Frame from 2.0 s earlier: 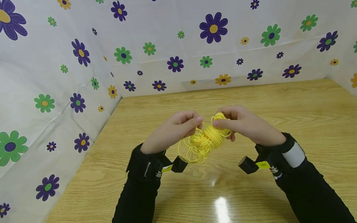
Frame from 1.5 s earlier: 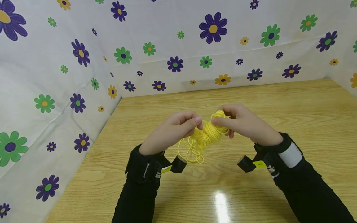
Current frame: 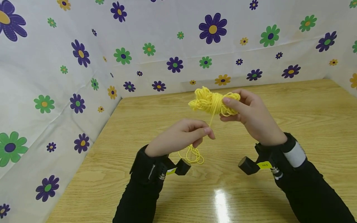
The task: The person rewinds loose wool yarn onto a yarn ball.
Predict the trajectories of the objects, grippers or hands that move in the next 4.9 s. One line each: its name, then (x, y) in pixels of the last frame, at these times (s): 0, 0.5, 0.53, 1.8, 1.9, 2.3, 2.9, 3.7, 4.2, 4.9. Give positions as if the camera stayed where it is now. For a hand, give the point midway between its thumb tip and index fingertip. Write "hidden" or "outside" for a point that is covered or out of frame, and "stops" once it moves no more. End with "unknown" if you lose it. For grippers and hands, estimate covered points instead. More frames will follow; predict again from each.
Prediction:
yellow yarn ball: (214, 103) (215, 103) (215, 103) (213, 129) (213, 132) (211, 138) (211, 132) (213, 118) (212, 110) (213, 107)
left hand: (204, 133) (204, 133) (204, 133) (193, 120) (192, 121) (191, 122) (192, 122) (200, 129) (206, 134) (204, 133)
right hand: (215, 100) (216, 100) (216, 100) (211, 117) (210, 119) (207, 125) (206, 122) (208, 112) (211, 105) (214, 102)

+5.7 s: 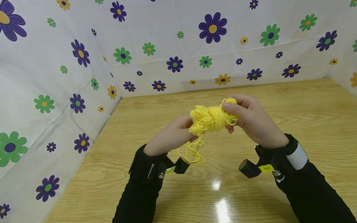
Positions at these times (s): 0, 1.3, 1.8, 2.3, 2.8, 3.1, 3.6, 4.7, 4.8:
yellow yarn ball: (213, 118) (210, 137) (211, 127) (210, 115) (210, 110) (210, 108) (211, 107) (211, 120) (211, 122)
right hand: (214, 108) (207, 125) (206, 120) (207, 111) (209, 107) (211, 105) (212, 103) (213, 111) (212, 113)

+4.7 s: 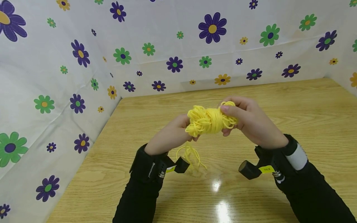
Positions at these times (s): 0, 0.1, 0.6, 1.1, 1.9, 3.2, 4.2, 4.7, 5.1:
yellow yarn ball: (211, 120) (211, 123) (210, 140) (211, 141) (212, 122) (213, 107) (216, 113) (214, 128) (210, 136)
left hand: (194, 130) (196, 128) (195, 127) (194, 127) (196, 126) (203, 131) (197, 126) (195, 123) (192, 121)
right hand: (212, 111) (212, 113) (206, 126) (204, 129) (207, 116) (212, 102) (216, 105) (211, 116) (207, 125)

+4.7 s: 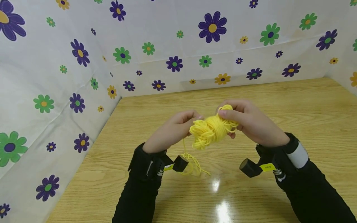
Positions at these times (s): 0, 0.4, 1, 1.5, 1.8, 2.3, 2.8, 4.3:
yellow yarn ball: (214, 128) (210, 136) (210, 134) (212, 120) (213, 114) (213, 111) (213, 108) (212, 134)
left hand: (195, 122) (192, 121) (192, 122) (195, 124) (200, 128) (205, 134) (206, 135) (194, 125)
right hand: (211, 116) (207, 124) (206, 125) (208, 113) (210, 108) (212, 104) (214, 103) (208, 123)

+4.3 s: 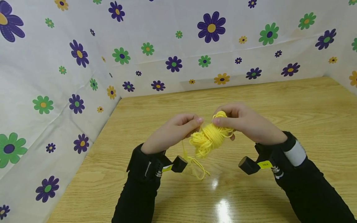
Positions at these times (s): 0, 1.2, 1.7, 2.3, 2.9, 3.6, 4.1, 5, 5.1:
yellow yarn ball: (211, 134) (210, 118) (210, 109) (212, 108) (211, 127) (209, 141) (208, 135) (210, 117) (210, 114)
left hand: (193, 125) (199, 128) (203, 132) (202, 124) (195, 128) (192, 127) stops
right hand: (208, 123) (206, 112) (210, 104) (213, 101) (208, 116) (204, 129) (204, 125) (207, 111) (207, 109)

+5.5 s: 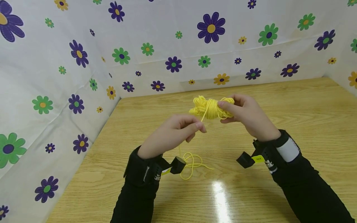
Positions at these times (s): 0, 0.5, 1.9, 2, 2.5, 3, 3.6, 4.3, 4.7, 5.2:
yellow yarn ball: (212, 108) (214, 103) (211, 113) (211, 115) (211, 129) (210, 142) (209, 136) (211, 112) (213, 104) (214, 103)
right hand: (210, 104) (213, 100) (211, 106) (211, 108) (208, 119) (204, 129) (204, 127) (208, 108) (212, 101) (214, 100)

